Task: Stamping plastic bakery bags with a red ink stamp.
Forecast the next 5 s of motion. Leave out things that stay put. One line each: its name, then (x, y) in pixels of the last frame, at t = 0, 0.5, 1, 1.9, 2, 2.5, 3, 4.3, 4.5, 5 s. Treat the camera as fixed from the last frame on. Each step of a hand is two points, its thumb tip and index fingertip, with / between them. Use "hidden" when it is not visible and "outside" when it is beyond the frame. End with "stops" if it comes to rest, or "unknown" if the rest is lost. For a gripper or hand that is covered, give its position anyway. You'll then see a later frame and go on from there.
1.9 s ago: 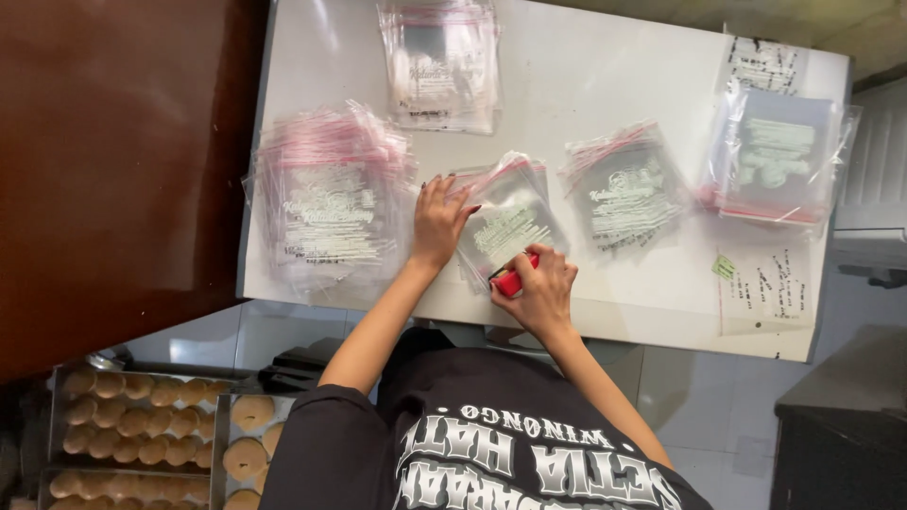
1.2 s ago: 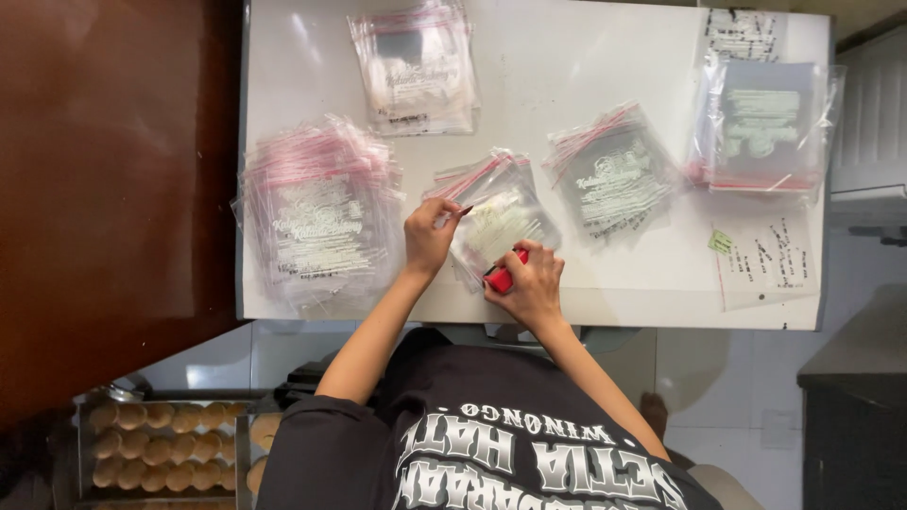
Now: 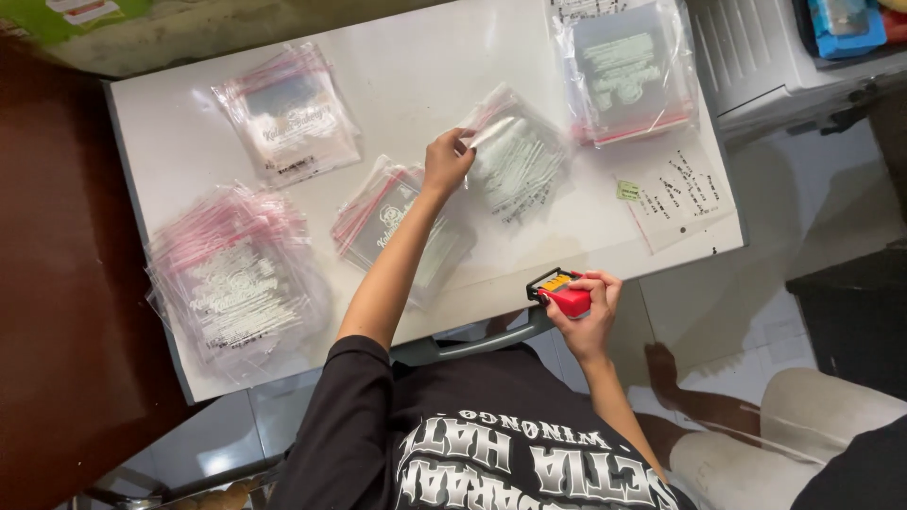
red self-inking stamp: (561, 295) (534, 290) (427, 298) (408, 287) (406, 287) (512, 283) (556, 286) (530, 284) (523, 286) (495, 284)
clear printed bakery bag: (408, 238) (408, 238) (408, 238) (391, 241) (390, 239) (397, 248) (491, 174) (484, 179) stops
left hand: (472, 149)/(473, 131) (396, 182)/(386, 162) (362, 243)/(349, 227) (366, 244)/(286, 233) (361, 245)/(289, 232) (367, 223)/(307, 196) (440, 176)/(393, 145) (472, 194)/(418, 148) (409, 204)/(383, 179) (371, 234)/(345, 228)
right hand: (549, 301)/(573, 287) (524, 301)/(545, 283) (415, 313)/(424, 291) (397, 301)/(402, 277) (396, 302)/(401, 278) (500, 290)/(526, 274) (543, 291)/(571, 280) (517, 292)/(543, 276) (512, 293)/(537, 277) (486, 294)/(507, 275)

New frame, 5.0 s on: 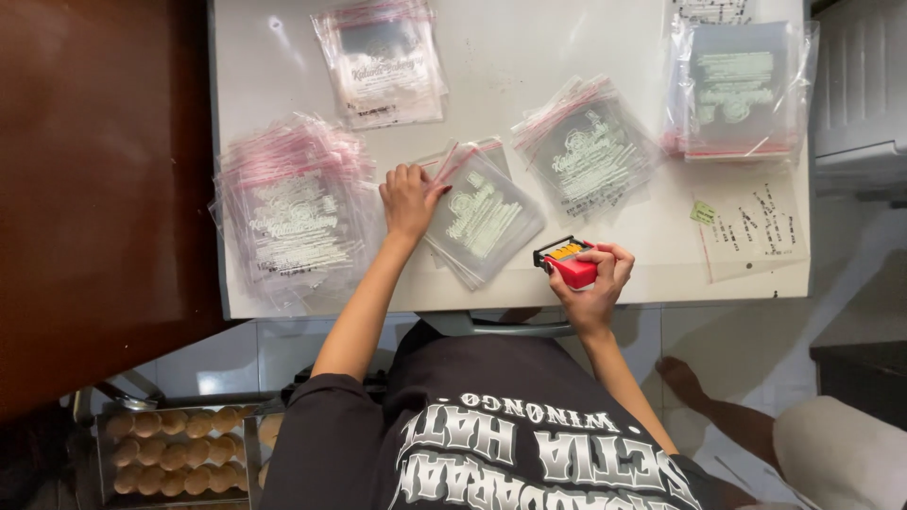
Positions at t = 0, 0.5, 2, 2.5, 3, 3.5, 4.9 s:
red self-inking stamp: (567, 264) (500, 254) (520, 239) (538, 239) (609, 220) (662, 175) (518, 242)
clear printed bakery bag: (482, 215) (474, 214) (466, 213) (489, 216) (531, 209) (618, 147) (605, 153)
left hand: (447, 188)/(423, 176) (442, 186)/(431, 187) (457, 198)/(460, 193) (484, 189)/(460, 192) (504, 189)/(481, 181) (495, 185)/(470, 174) (460, 177)/(466, 172)
right hand: (554, 271)/(582, 257) (487, 273)/(498, 248) (518, 252)/(497, 205) (534, 249)/(517, 202) (603, 226)/(599, 188) (656, 175)/(653, 146) (510, 258)/(515, 234)

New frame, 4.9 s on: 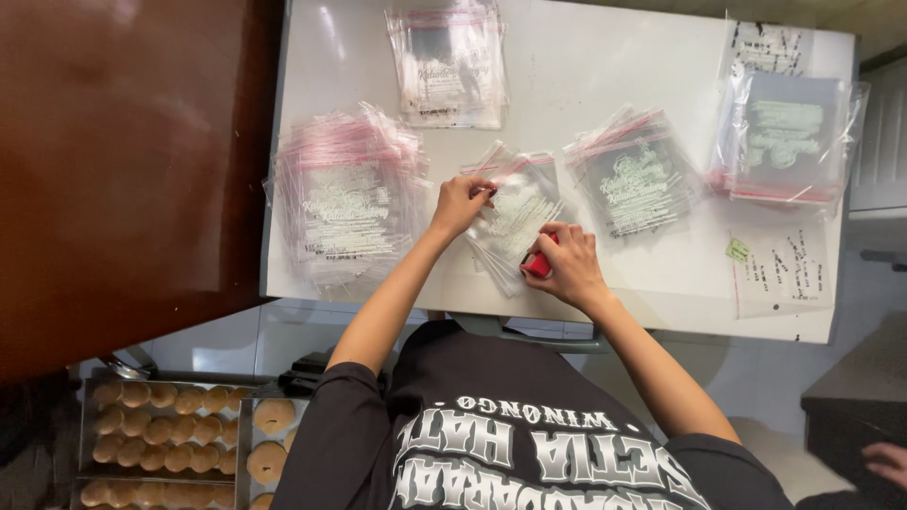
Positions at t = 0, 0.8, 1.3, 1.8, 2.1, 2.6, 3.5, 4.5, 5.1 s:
red self-inking stamp: (539, 261) (634, 224) (672, 207) (617, 218) (536, 246) (527, 251) (604, 249) (666, 242) (519, 262)
clear printed bakery bag: (516, 221) (616, 182) (628, 178) (629, 174) (629, 174) (629, 174) (629, 174) hidden hidden
clear printed bakery bag: hidden (521, 219) (521, 219) (517, 219) (511, 215) (510, 217) (525, 217) (627, 183) (634, 173)
left hand: (486, 188)/(493, 184) (492, 184)/(489, 164) (479, 196)/(474, 180) (482, 192)/(459, 150) (479, 193)/(461, 160) (485, 202)/(458, 163) (474, 186)/(487, 174) (476, 200)/(475, 184) (473, 198)/(467, 166)
right hand: (528, 276)/(537, 253) (632, 229)/(605, 196) (666, 204)/(658, 180) (603, 231)/(612, 177) (523, 267)/(522, 233) (516, 267)/(521, 243) (609, 256)/(587, 212) (682, 234)/(679, 209) (508, 276)/(512, 248)

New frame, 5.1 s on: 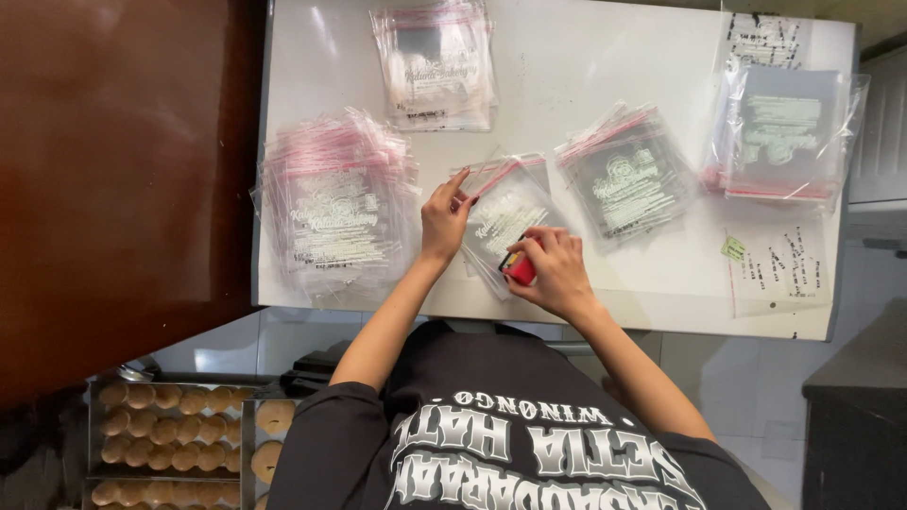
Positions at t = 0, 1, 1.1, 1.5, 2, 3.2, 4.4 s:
red self-inking stamp: (520, 265) (642, 271) (647, 284) (655, 315) (598, 286) (512, 274) (637, 306)
clear printed bakery bag: (510, 225) (521, 219) (534, 207) (634, 183) (629, 177) (629, 177) hidden
clear printed bakery bag: hidden hidden hidden (521, 231) (521, 231) (512, 222) (640, 174)
left hand: (473, 201)/(467, 169) (496, 175)/(500, 169) (519, 163)/(524, 156) (603, 147)/(602, 139) (555, 142)/(543, 106) (483, 216)/(480, 210) (584, 130)/(584, 128)
right hand: (509, 279)/(513, 251) (626, 279)/(676, 250) (634, 290)/(685, 263) (641, 321)/(696, 300) (588, 296)/(615, 266) (501, 282)/(516, 258) (626, 312)/(653, 302)

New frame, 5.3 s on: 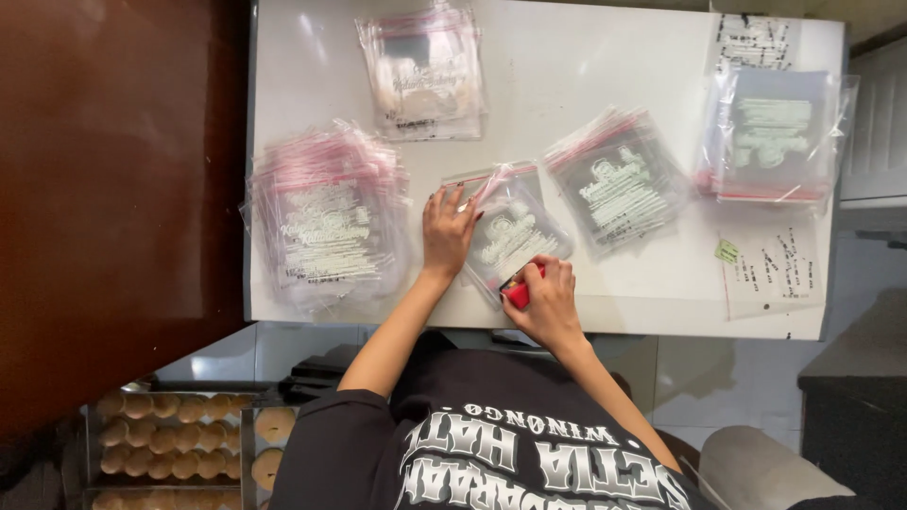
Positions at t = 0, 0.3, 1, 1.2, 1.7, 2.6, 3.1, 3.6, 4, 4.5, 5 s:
red self-inking stamp: (520, 288) (516, 288) (529, 292) (594, 312) (619, 332) (516, 290) (511, 291) (549, 297) (600, 314) (603, 315) (572, 293)
clear printed bakery bag: (513, 235) (510, 237) (508, 239) (508, 235) (628, 183) (607, 193) (607, 193) (607, 193) hidden hidden hidden
clear printed bakery bag: hidden hidden hidden hidden (507, 236) (507, 236) (504, 243) (507, 237) (608, 193) (629, 185) (628, 187)
left hand: (476, 217)/(472, 197) (475, 224)/(471, 213) (482, 215)/(482, 208) (499, 188)/(502, 181) (587, 138)/(589, 130) (474, 225)/(463, 198) (482, 234)/(470, 197) (489, 214)/(491, 206) (551, 153)/(557, 141) (595, 142)/(593, 128) (609, 158)/(592, 111)
right hand: (505, 299)/(518, 278) (502, 297)/(516, 279) (515, 306)/(532, 284) (578, 322)/(602, 310) (607, 339)/(634, 330) (498, 306)/(512, 284) (497, 302)/(512, 282) (536, 313)/(551, 292) (588, 323)/(612, 309) (590, 324)/(612, 310) (558, 308)/(578, 290)

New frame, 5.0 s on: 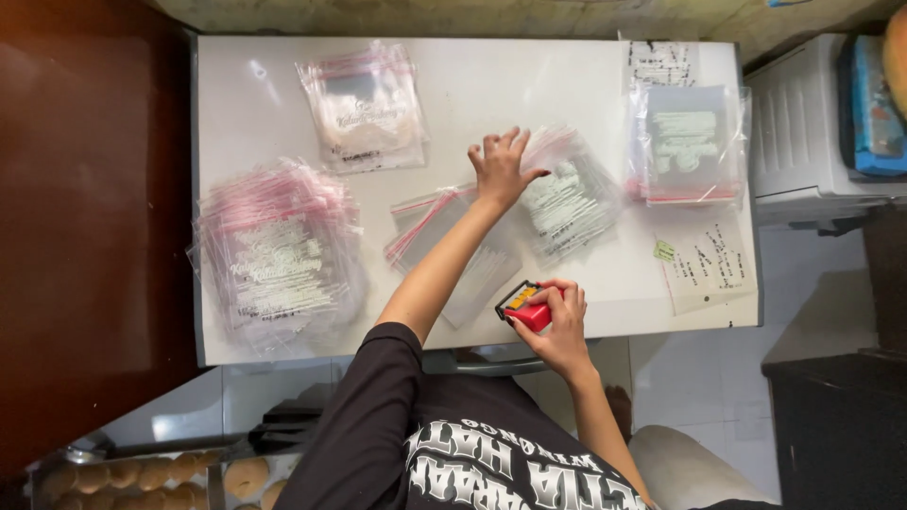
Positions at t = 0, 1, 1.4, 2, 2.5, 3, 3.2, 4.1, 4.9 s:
red self-inking stamp: (526, 307) (473, 303) (474, 297) (557, 329) (550, 322) (518, 312) (488, 314) (472, 314) (581, 309)
clear printed bakery bag: (462, 264) (458, 259) (460, 256) (549, 206) (562, 204) (556, 204) (556, 204) (556, 204) hidden
clear printed bakery bag: hidden hidden hidden (456, 271) (456, 271) (456, 271) (456, 271) (448, 267) (548, 215)
left hand: (547, 174)/(525, 133) (432, 252)/(427, 240) (430, 243)/(431, 232) (478, 181)/(487, 171) (530, 172)/(527, 157) (489, 184)/(482, 160) (432, 233)/(425, 208) (421, 256)/(422, 251) (497, 183)/(500, 179)
right hand: (515, 324)/(531, 303) (459, 315)/(471, 294) (462, 311)/(474, 291) (547, 332)/(570, 322) (542, 329)/(562, 315) (511, 323)/(529, 307) (479, 330)/(493, 310) (460, 326)/(469, 304) (572, 315)/(594, 302)

